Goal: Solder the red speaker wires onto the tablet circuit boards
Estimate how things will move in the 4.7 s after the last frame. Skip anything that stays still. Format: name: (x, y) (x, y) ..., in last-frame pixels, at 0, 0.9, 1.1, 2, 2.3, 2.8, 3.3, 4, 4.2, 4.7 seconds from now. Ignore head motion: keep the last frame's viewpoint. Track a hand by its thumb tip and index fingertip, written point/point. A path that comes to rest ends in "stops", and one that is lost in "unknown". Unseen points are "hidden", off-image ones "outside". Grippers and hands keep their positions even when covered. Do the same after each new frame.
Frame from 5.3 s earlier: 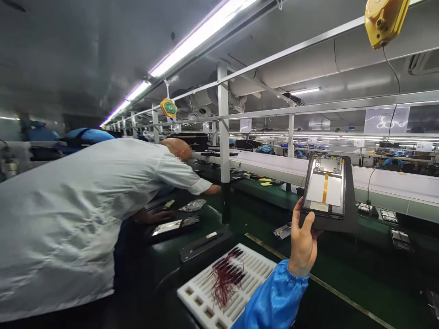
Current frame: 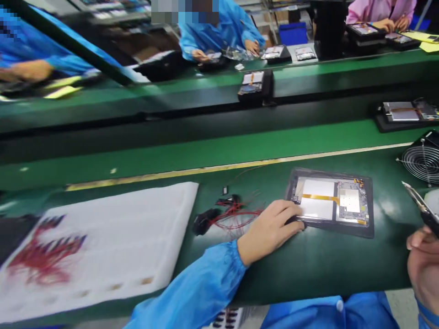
soldering iron: (427, 211) (362, 235) (363, 238) (362, 236) (362, 236) (389, 242) (389, 246) (388, 251) (388, 250) (391, 250)
left hand: (302, 225)/(304, 228) (332, 222)/(335, 228) (336, 224)/(336, 231) (334, 225)/(334, 234) (332, 225)/(333, 234) (328, 218)/(330, 227) (331, 211)/(335, 219) stops
right hand: outside (345, 228)/(347, 216) (345, 230)/(347, 219) (345, 232)/(348, 221) (345, 232)/(348, 221) (374, 246)/(379, 233) unknown

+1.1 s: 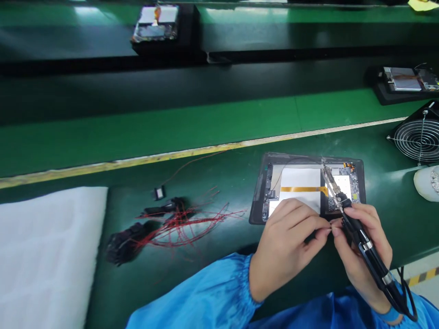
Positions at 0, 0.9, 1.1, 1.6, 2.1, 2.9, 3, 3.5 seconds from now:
soldering iron: (361, 236) (360, 234) (360, 235) (390, 236) (388, 239) (385, 242) (385, 241) (388, 240)
left hand: (328, 222)/(328, 230) (325, 223)/(326, 234) (323, 224)/(325, 235) (317, 214)/(321, 225) (319, 204)/(324, 214) stops
right hand: (339, 226)/(341, 216) (338, 229)/(344, 218) (338, 229)/(343, 219) (373, 242)/(378, 226) unknown

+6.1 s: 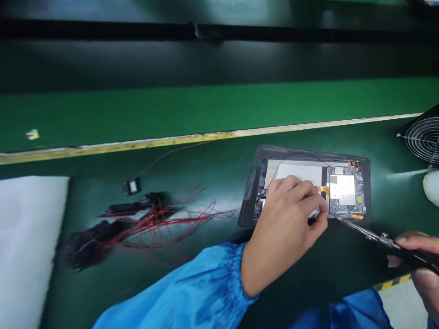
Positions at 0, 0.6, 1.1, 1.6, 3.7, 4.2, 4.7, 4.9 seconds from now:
soldering iron: hidden hidden hidden (415, 221) hidden (410, 241) (382, 232) (391, 240)
small black speaker with red wires: (132, 186) (132, 186) (132, 186) (132, 186) hidden (289, 177) stops
left hand: (320, 207)/(323, 216) (319, 206)/(321, 217) (319, 205)/(321, 217) (301, 191)/(309, 193) (225, 132)/(218, 132) (331, 212)/(334, 216) (338, 222)/(342, 224) (339, 219)/(341, 226)

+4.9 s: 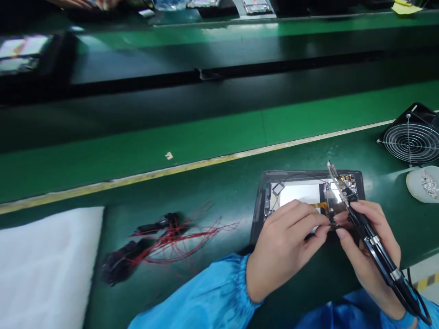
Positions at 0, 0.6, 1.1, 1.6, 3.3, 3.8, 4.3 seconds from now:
soldering iron: (369, 236) (394, 237) (388, 250) (387, 250) (387, 249) (387, 251) (396, 242)
left hand: (325, 221)/(327, 228) (320, 212)/(323, 221) (319, 212)/(322, 223) (319, 211)/(322, 223) (320, 211)/(323, 222) (319, 212)/(322, 223) (318, 212)/(322, 218)
right hand: (342, 226)/(348, 205) (404, 264)/(396, 240) (398, 276)/(393, 253) (393, 273)/(389, 252) (398, 272)/(392, 250) (396, 272)/(390, 250) (415, 262)/(401, 244)

